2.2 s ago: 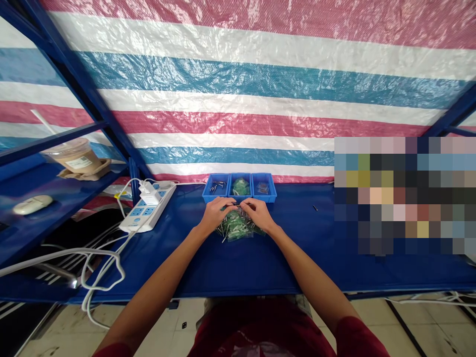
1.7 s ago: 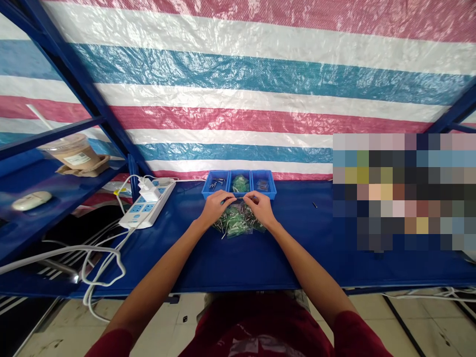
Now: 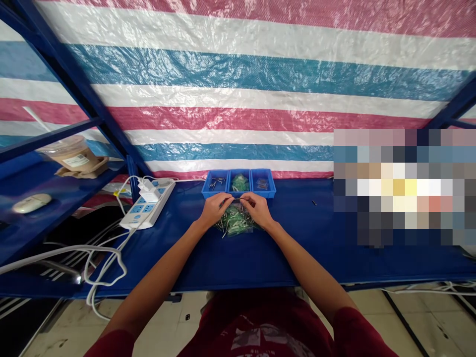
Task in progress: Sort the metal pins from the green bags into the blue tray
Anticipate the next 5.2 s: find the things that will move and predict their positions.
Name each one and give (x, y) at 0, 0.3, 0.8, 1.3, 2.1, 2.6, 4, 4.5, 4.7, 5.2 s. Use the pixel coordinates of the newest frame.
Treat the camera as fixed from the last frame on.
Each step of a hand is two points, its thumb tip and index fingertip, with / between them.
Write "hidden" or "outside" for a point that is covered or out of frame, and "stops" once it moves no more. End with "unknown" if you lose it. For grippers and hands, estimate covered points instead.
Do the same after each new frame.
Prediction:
right hand: (241, 200)/(240, 202) (241, 200)/(239, 202) (241, 200)/(240, 198) (242, 198)/(241, 199) (246, 196)/(242, 196) (239, 201)/(237, 204) (241, 209)/(242, 199) (242, 207)/(241, 199) (242, 205)/(241, 203) (241, 198)/(242, 199)

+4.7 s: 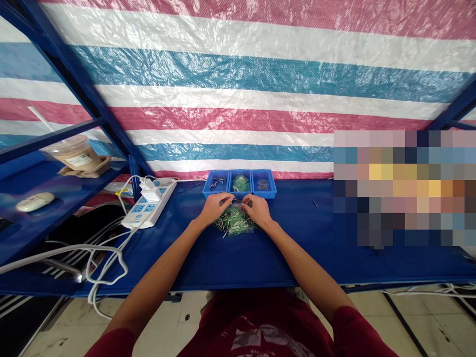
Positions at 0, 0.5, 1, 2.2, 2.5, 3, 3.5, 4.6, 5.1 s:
left hand: (233, 199)/(235, 200) (236, 200)/(235, 203) (236, 199)/(234, 202) (233, 195)/(234, 195) (235, 198)/(237, 193) (235, 198)/(234, 188) (235, 199)/(234, 202) (236, 199)/(238, 198) (234, 197)/(234, 197)
right hand: (243, 205)/(241, 203) (241, 198)/(242, 200) (244, 196)/(244, 203) (248, 193)/(243, 197) (248, 193)/(244, 196) (237, 204)/(237, 205) (243, 198)/(242, 201) (248, 194)/(243, 199) (236, 204)/(236, 206)

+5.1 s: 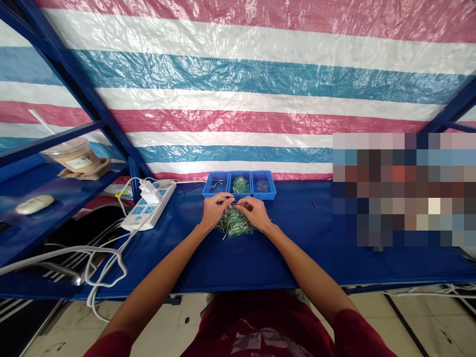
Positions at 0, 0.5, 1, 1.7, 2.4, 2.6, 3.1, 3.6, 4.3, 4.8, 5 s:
right hand: (236, 206)/(236, 208) (242, 200)/(240, 203) (241, 200)/(239, 204) (246, 196)/(241, 199) (246, 197)/(241, 199) (241, 201)/(238, 201) (242, 200)/(239, 203) (245, 197)/(242, 202) (243, 213)/(240, 211) stops

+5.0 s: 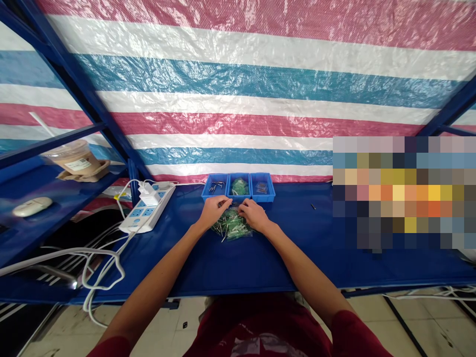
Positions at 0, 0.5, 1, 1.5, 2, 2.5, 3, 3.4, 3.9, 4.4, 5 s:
thin metal pin: (231, 201) (231, 203) (232, 202) (236, 205) (237, 201) (237, 201) (235, 198) (233, 205) (234, 204) (220, 190) (214, 188)
left hand: (232, 200)/(229, 208) (232, 201)/(230, 209) (232, 201)/(230, 207) (236, 205)/(235, 208) (233, 201)/(233, 201) (234, 203)/(233, 202) (232, 199)/(236, 199) (232, 200)/(232, 199) (233, 201)/(234, 200) (222, 190)/(220, 201) (216, 187)/(215, 194)
right hand: (241, 213)/(239, 214) (240, 214)/(238, 215) (242, 207)/(240, 209) (240, 204)/(238, 205) (242, 201)/(239, 203) (240, 202)/(238, 209) (244, 198)/(240, 206) (237, 205)/(236, 208) (238, 204)/(237, 207) (244, 200)/(239, 201) (242, 201)/(239, 204)

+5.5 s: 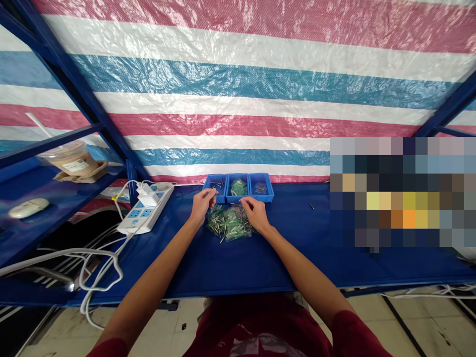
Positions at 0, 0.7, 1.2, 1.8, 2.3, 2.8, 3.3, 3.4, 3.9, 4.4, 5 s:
thin metal pin: hidden (229, 219) (235, 204) (233, 206) (235, 201) (235, 201) (229, 200) (230, 199) (234, 202) stops
left hand: (218, 190)/(218, 194) (233, 223)/(231, 221) (232, 205)/(234, 206) (232, 202)/(233, 200) (233, 201)/(232, 205) (232, 201)/(231, 207) (226, 196)/(228, 196) (227, 196)/(230, 195) (231, 201)/(230, 198) (233, 202)/(232, 200) (231, 200)/(227, 209)
right hand: (242, 200)/(237, 204) (239, 207)/(237, 209) (241, 202)/(239, 207) (235, 208)/(234, 210) (241, 201)/(239, 205) (240, 202)/(238, 204) (242, 200)/(237, 204) (242, 200)/(237, 203) (240, 202)/(237, 202) (234, 208)/(233, 210) (239, 203)/(236, 205)

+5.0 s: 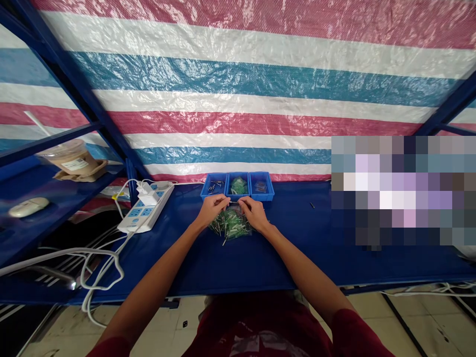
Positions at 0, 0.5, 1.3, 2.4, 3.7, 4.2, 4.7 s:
small green plastic bag: hidden (236, 224) (235, 222) (234, 203) stops
left hand: (231, 199)/(227, 208) (216, 185)/(218, 186) (232, 206)/(230, 207) (233, 202)/(229, 205) (233, 202)/(233, 191) (234, 204)/(231, 207) (229, 197)/(231, 197)
right hand: (240, 202)/(237, 204) (240, 202)/(236, 203) (235, 226)/(239, 217) (239, 202)/(237, 203) (243, 206)/(234, 195) (241, 202)/(239, 202) (241, 203)/(236, 203)

